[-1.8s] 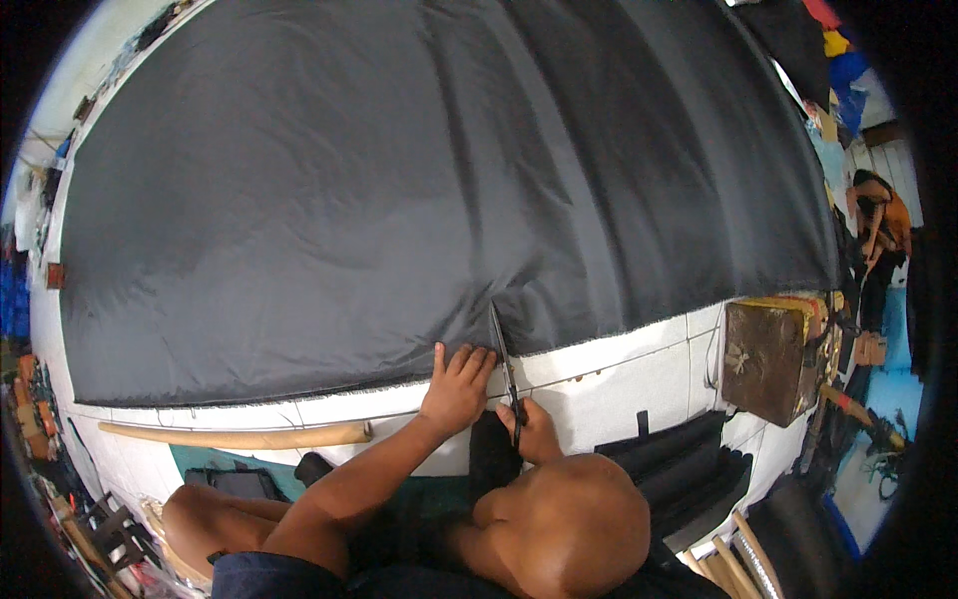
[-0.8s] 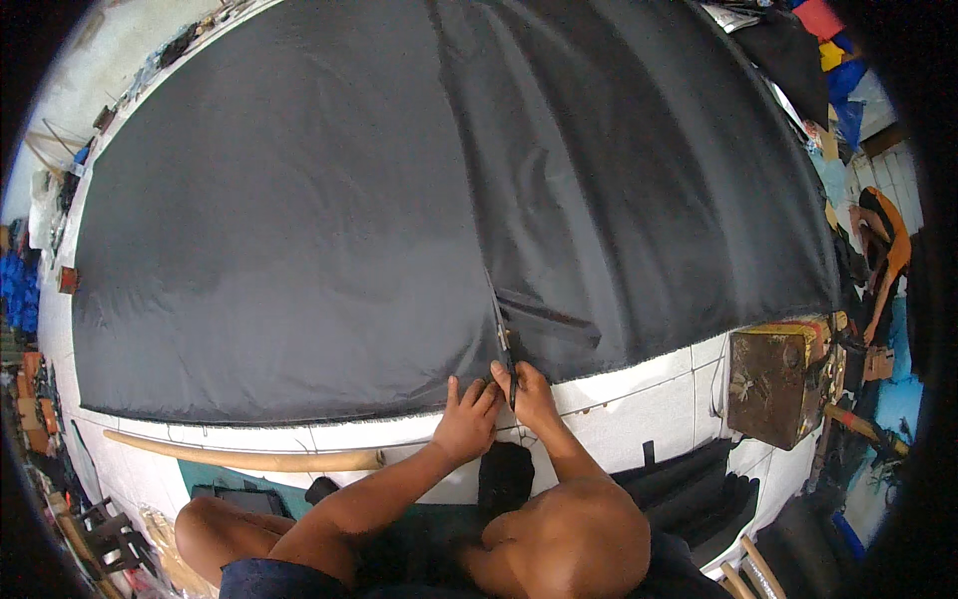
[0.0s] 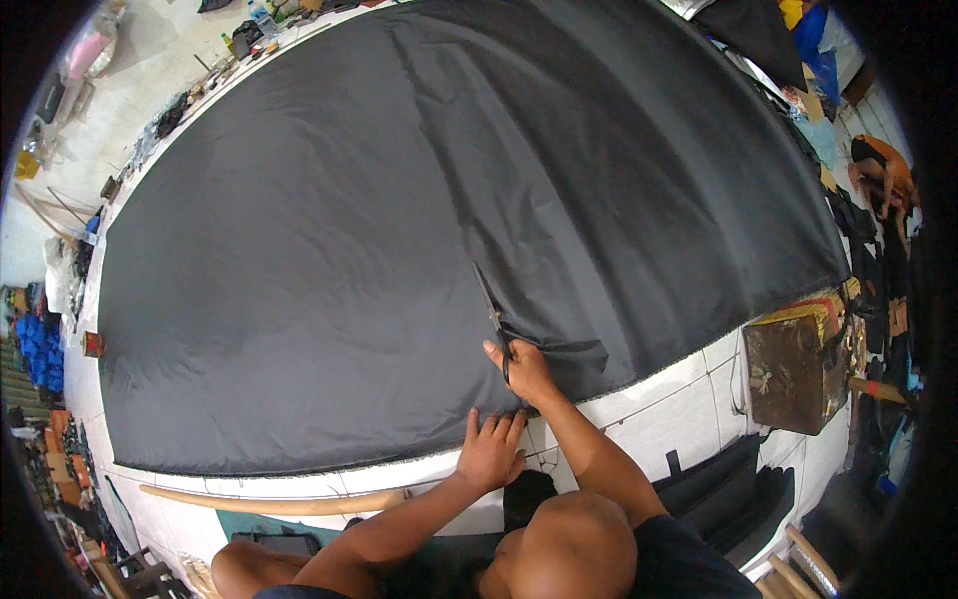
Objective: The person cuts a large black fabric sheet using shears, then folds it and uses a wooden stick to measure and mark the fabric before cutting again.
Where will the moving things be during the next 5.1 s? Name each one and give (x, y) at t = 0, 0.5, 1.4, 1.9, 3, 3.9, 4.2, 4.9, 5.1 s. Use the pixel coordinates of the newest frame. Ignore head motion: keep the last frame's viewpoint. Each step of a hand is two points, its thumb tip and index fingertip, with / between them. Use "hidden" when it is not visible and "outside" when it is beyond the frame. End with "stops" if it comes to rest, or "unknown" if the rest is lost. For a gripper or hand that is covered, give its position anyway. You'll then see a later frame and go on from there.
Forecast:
black-handled shears: (495, 319) (489, 302) (443, 168) (443, 148) (430, 134) (407, 78) (413, 82) (390, 29) (388, 23)
left hand: (520, 455)/(519, 415) (530, 457)/(530, 416) (531, 462)/(535, 425) (492, 304)/(467, 277) (472, 255)/(436, 232) (392, 99)/(373, 89) (397, 99)/(378, 90) (403, 109)/(382, 101) unknown
right hand: (487, 346)/(504, 364) (481, 330)/(498, 352) (431, 181)/(453, 205) (427, 162)/(446, 184) (422, 146)/(438, 165) (400, 87)/(415, 101) (403, 89)/(417, 106) (383, 35)/(393, 45) (380, 29)/(390, 38)

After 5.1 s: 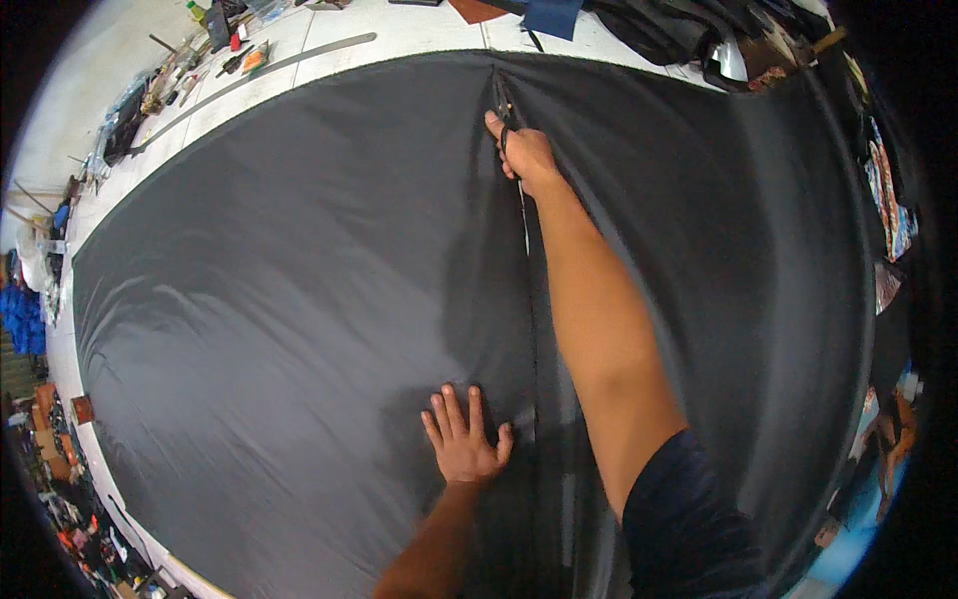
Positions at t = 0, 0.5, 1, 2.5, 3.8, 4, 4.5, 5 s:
black-handled shears: (504, 108) (510, 110) (639, 559) outside outside outside outside outside
large black fabric sheet: (711, 322) (711, 322) (711, 322) (711, 322) (711, 322) (711, 322) (711, 322) (674, 549)
right hand: (483, 119)/(500, 152) (507, 134)/(506, 157) (628, 545)/(650, 541) outside outside outside outside/(577, 597) outside/(583, 598)

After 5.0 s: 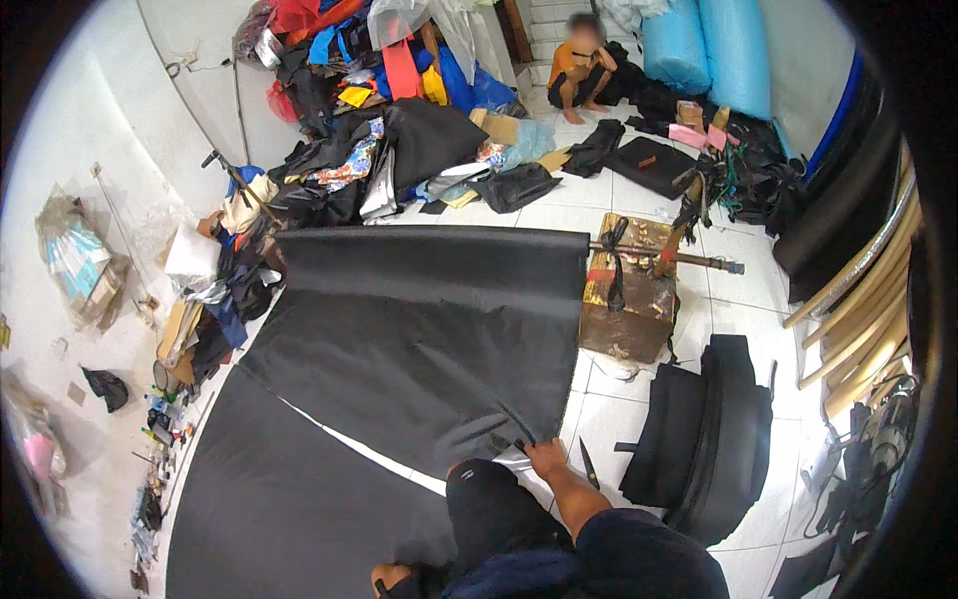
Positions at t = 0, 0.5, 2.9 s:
large black fabric sheet: (419, 359) (400, 335) (285, 423)
left hand: outside (312, 573)/(309, 556) outside
right hand: (538, 451)/(536, 449) (517, 405)/(527, 403) outside

